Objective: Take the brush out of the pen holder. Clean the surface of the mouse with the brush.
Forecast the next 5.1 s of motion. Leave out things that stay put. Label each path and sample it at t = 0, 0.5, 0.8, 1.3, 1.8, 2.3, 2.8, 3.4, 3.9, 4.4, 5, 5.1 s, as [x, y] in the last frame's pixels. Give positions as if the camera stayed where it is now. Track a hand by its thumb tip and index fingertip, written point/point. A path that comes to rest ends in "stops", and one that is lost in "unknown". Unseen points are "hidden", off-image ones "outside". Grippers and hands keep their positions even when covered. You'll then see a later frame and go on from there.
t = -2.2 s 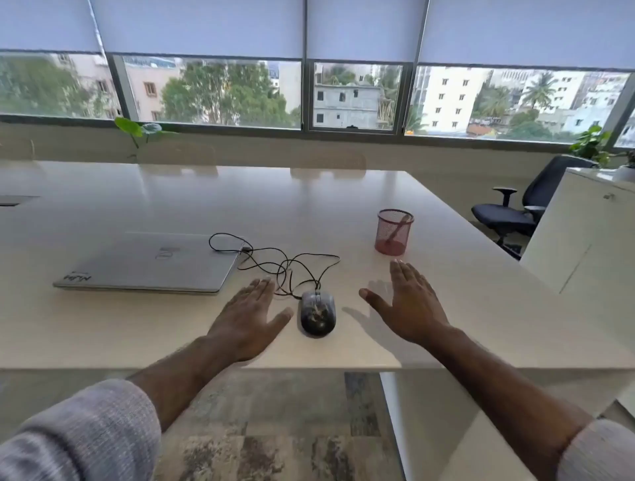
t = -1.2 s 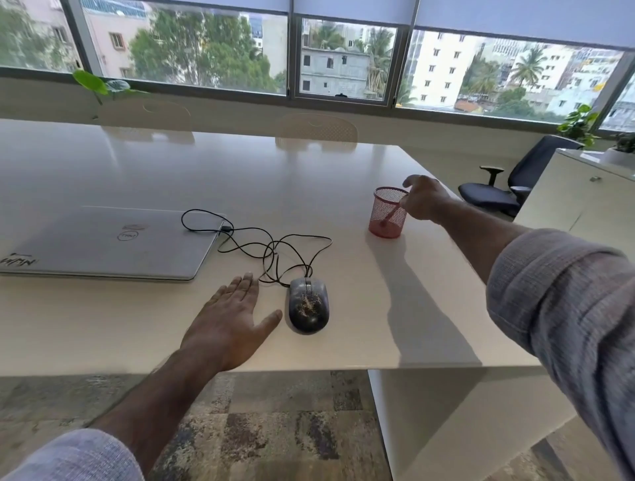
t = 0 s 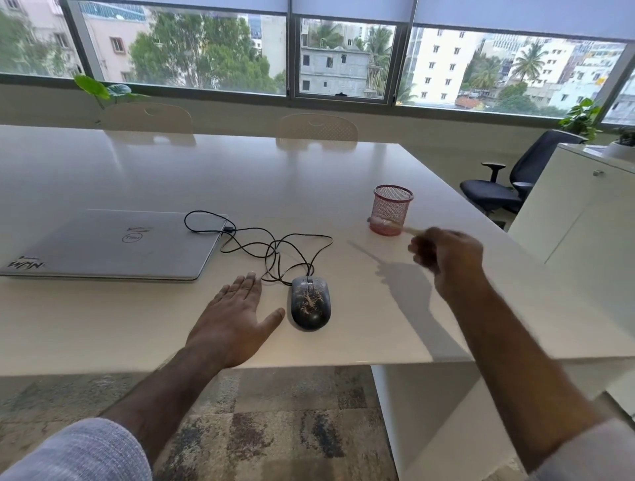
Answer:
small wooden-handled paintbrush: [399, 227] [371, 267] [373, 256] [336, 256] [334, 263] [344, 281] [347, 343] [346, 402] [355, 413] [388, 433] [381, 434] [387, 430]
black wired computer mouse: [310, 303] [310, 303] [310, 303] [309, 302] [311, 309] [312, 332] [311, 407] [318, 472] outside outside [318, 480] [318, 480]
left hand: [281, 304]/[257, 269] [278, 310]/[260, 276] [276, 337]/[260, 278] [314, 340]/[294, 275] [325, 350]/[293, 284] [332, 391]/[310, 304] outside/[302, 358] outside/[300, 404] outside/[303, 420] outside/[305, 422] outside/[306, 418] outside/[305, 418]
right hand: [420, 237]/[421, 234] [383, 300]/[375, 297] [376, 288]/[368, 290] [347, 283]/[340, 290] [344, 294]/[338, 299] [353, 318]/[344, 323] [361, 384]/[348, 388] [370, 447]/[359, 451] [383, 460]/[368, 459] [409, 432]/[399, 411] [391, 403]/[391, 407] [399, 402]/[397, 405]

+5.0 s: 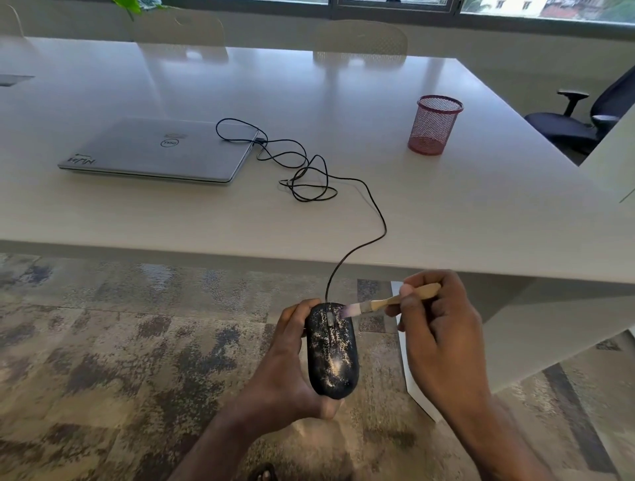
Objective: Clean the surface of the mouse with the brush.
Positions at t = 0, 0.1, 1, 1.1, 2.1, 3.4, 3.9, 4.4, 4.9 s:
small wooden-handled paintbrush: [391, 300] [398, 295] [398, 293] [397, 293] [394, 305] [389, 317] [396, 306] [384, 308] [394, 309]
right hand: [406, 286]/[405, 290] [413, 283]/[411, 286] [411, 278]/[411, 283] [411, 283]/[411, 283] [407, 291]/[410, 297] [399, 303]/[400, 307] [409, 290]/[411, 300] [398, 294]/[397, 299] [409, 292]/[409, 297]

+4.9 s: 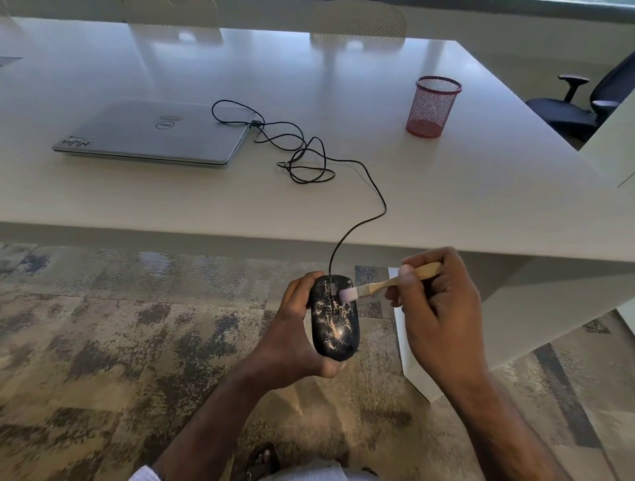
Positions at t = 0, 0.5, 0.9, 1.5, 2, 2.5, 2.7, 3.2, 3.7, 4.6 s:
small wooden-handled paintbrush: [390, 283] [397, 277] [407, 275] [406, 287] [393, 294] [396, 290] [399, 291] [383, 299] [388, 303] [388, 307]
right hand: [405, 266]/[404, 271] [410, 259]/[412, 266] [424, 258]/[425, 263] [422, 267]/[421, 275] [414, 271]/[413, 280] [411, 272]/[411, 278] [408, 270]/[408, 280] [391, 280]/[394, 288] [396, 285]/[398, 291] [393, 293]/[397, 297]

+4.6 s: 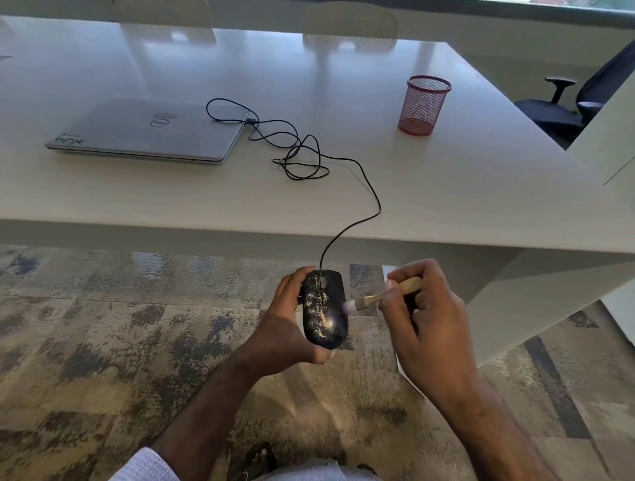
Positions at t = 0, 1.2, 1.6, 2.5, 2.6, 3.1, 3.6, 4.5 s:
small wooden-handled paintbrush: [382, 296] [361, 306] [355, 302] [352, 290] [350, 288] [347, 292] [345, 290] [351, 273]
right hand: [387, 282]/[391, 286] [370, 294]/[371, 294] [360, 294]/[361, 292] [358, 282]/[359, 283] [355, 283]/[358, 282] [353, 289]/[354, 286] [347, 286]/[350, 285] [357, 269]/[358, 268]

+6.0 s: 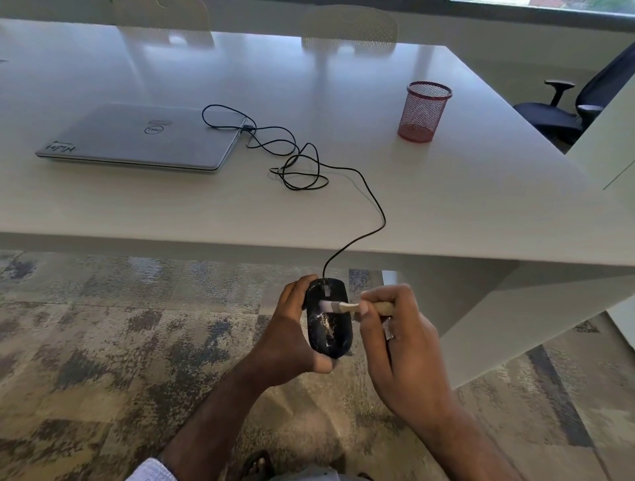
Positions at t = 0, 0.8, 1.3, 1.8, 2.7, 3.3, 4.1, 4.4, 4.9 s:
small wooden-handled paintbrush: [356, 307] [355, 306] [334, 325] [355, 312] [347, 323] [365, 311] [387, 295] [381, 301] [394, 300]
right hand: [361, 306]/[362, 303] [361, 302]/[362, 300] [339, 319]/[338, 317] [358, 310]/[359, 308] [355, 316]/[355, 318] [376, 298]/[375, 303] [401, 282]/[401, 286] [398, 280]/[397, 291] [405, 288]/[408, 288]

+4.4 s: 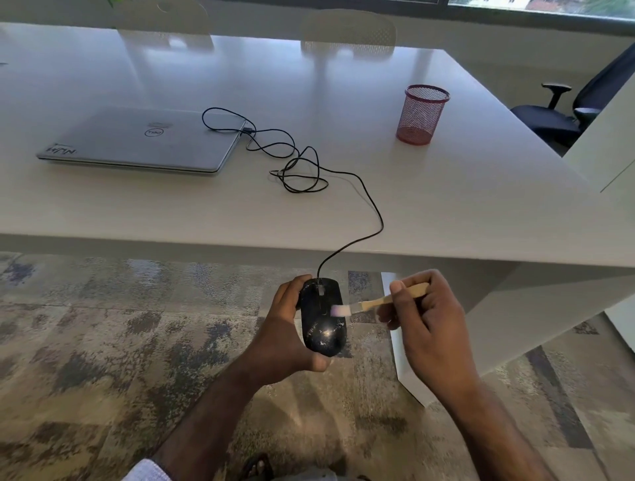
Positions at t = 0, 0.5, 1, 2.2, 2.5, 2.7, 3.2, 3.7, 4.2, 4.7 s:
small wooden-handled paintbrush: [380, 301] [392, 301] [374, 313] [378, 299] [385, 306] [382, 310] [387, 310] [340, 336] [365, 316] [403, 301]
right hand: [396, 281]/[395, 292] [404, 289]/[406, 289] [385, 298]/[389, 300] [387, 291]/[391, 290] [394, 298]/[393, 300] [389, 302]/[391, 304] [399, 300]/[397, 303] [344, 322]/[346, 326] [375, 305]/[374, 308] [413, 288]/[409, 293]

